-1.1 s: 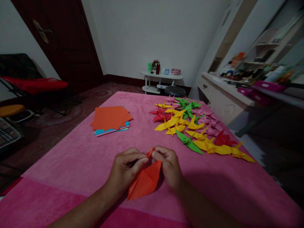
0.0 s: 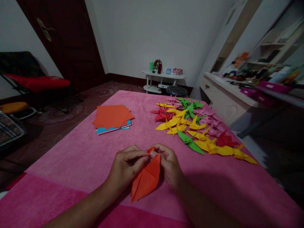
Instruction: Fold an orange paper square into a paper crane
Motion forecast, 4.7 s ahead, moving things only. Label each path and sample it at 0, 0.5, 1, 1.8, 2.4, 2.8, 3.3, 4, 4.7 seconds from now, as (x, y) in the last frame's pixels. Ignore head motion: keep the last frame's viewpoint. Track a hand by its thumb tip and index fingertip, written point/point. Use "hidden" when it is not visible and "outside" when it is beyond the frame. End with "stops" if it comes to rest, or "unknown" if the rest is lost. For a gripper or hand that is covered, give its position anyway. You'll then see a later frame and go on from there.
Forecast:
partly folded orange paper crane: (147, 177) (147, 177) (147, 177) (146, 178) (144, 176) (144, 176) (145, 178) (145, 176) (138, 172)
left hand: (149, 158)/(152, 158) (147, 158)/(154, 152) (148, 157)/(156, 149) (148, 157)/(148, 158) (149, 156)/(145, 156) (148, 155)/(149, 156) (148, 155)/(150, 159) (147, 154)/(152, 154) (146, 154)/(147, 156)

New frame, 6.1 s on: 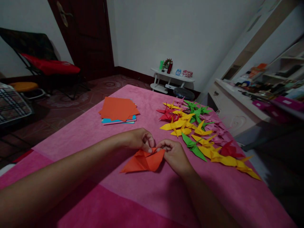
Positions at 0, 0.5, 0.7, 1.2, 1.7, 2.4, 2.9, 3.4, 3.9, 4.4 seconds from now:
left hand: (153, 155)/(153, 151) (150, 153)/(152, 151) (150, 153)/(151, 152) (151, 154)/(151, 152) (151, 154)/(151, 151) (151, 154)/(152, 151) (151, 153)/(156, 150) (152, 153)/(153, 153) (150, 153)/(147, 148) (154, 147)/(149, 148)
right hand: (158, 151)/(156, 150) (162, 152)/(157, 151) (161, 151)/(155, 150) (160, 152)/(156, 150) (159, 153)/(154, 150) (161, 152)/(156, 151) (161, 151)/(158, 151) (165, 150)/(160, 151) (166, 148)/(163, 146) (162, 142)/(160, 145)

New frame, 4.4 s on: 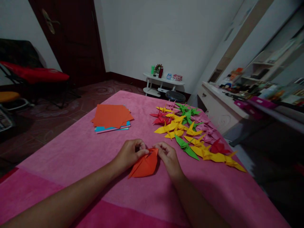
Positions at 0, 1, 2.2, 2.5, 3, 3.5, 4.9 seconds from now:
partly folded orange paper crane: (146, 164) (149, 167) (148, 142) (145, 140) (148, 141) (147, 141) (143, 149)
left hand: (149, 151)/(144, 153) (152, 153)/(150, 153) (144, 138)/(137, 141) (144, 138)/(137, 138) (149, 146)/(144, 142) (148, 144)/(143, 140) (147, 147)/(142, 151)
right hand: (156, 146)/(154, 150) (152, 150)/(153, 154) unknown

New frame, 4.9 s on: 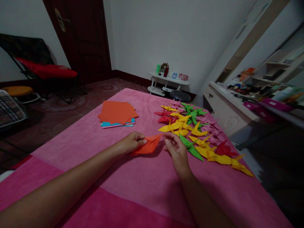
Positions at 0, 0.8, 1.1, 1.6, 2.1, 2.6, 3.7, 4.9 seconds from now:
partly folded orange paper crane: (147, 146) (154, 168) (157, 163) (158, 155) (159, 157) (156, 158) stops
left hand: (151, 144)/(146, 148) (156, 158)/(157, 153) (154, 155)/(156, 150) (154, 147)/(153, 144) (153, 145)/(153, 143) (148, 150)/(153, 153) (154, 158)/(151, 161) (153, 161)/(150, 163)
right hand: (166, 141)/(165, 136) (155, 159)/(157, 160) (159, 154)/(158, 153) (163, 147)/(164, 146) (162, 147)/(162, 151) (159, 150)/(157, 151) (158, 163)/(161, 166) (156, 163)/(157, 165)

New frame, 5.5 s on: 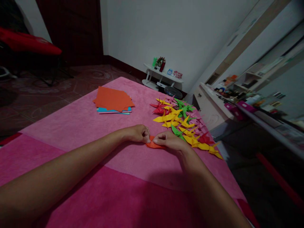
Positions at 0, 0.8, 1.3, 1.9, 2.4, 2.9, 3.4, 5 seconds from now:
left hand: (148, 143)/(145, 143) (152, 144)/(146, 144) (151, 149)/(153, 146) (151, 149)/(152, 146) (150, 149)/(151, 147) (150, 145)/(148, 146) (150, 145)/(147, 146) (151, 144)/(145, 144)
right hand: (153, 143)/(158, 147) (160, 149)/(160, 148) (163, 148)/(162, 145) (164, 151)/(162, 151) (164, 152)/(164, 153) (164, 151)/(163, 152) (163, 151)/(162, 152) (163, 152)/(155, 149)

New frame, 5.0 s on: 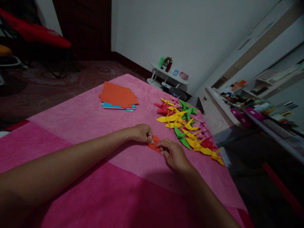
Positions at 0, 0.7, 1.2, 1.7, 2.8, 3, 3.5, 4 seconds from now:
partly folded orange paper crane: (155, 144) (151, 141) (153, 143) (154, 144) (153, 142) (153, 143) (158, 130) (155, 135)
left hand: (153, 143)/(147, 143) (142, 134)/(145, 136) (151, 142)/(145, 140) (152, 145)/(147, 142) (151, 146)/(151, 135) (152, 147)/(155, 130) (157, 125)/(153, 117) (158, 127)/(157, 125)
right hand: (164, 152)/(156, 148) (164, 152)/(155, 149) (164, 152)/(155, 149) (164, 152)/(155, 149) (158, 143)/(157, 135) (154, 141)/(155, 138) (159, 128)/(159, 132) (164, 128)/(163, 130)

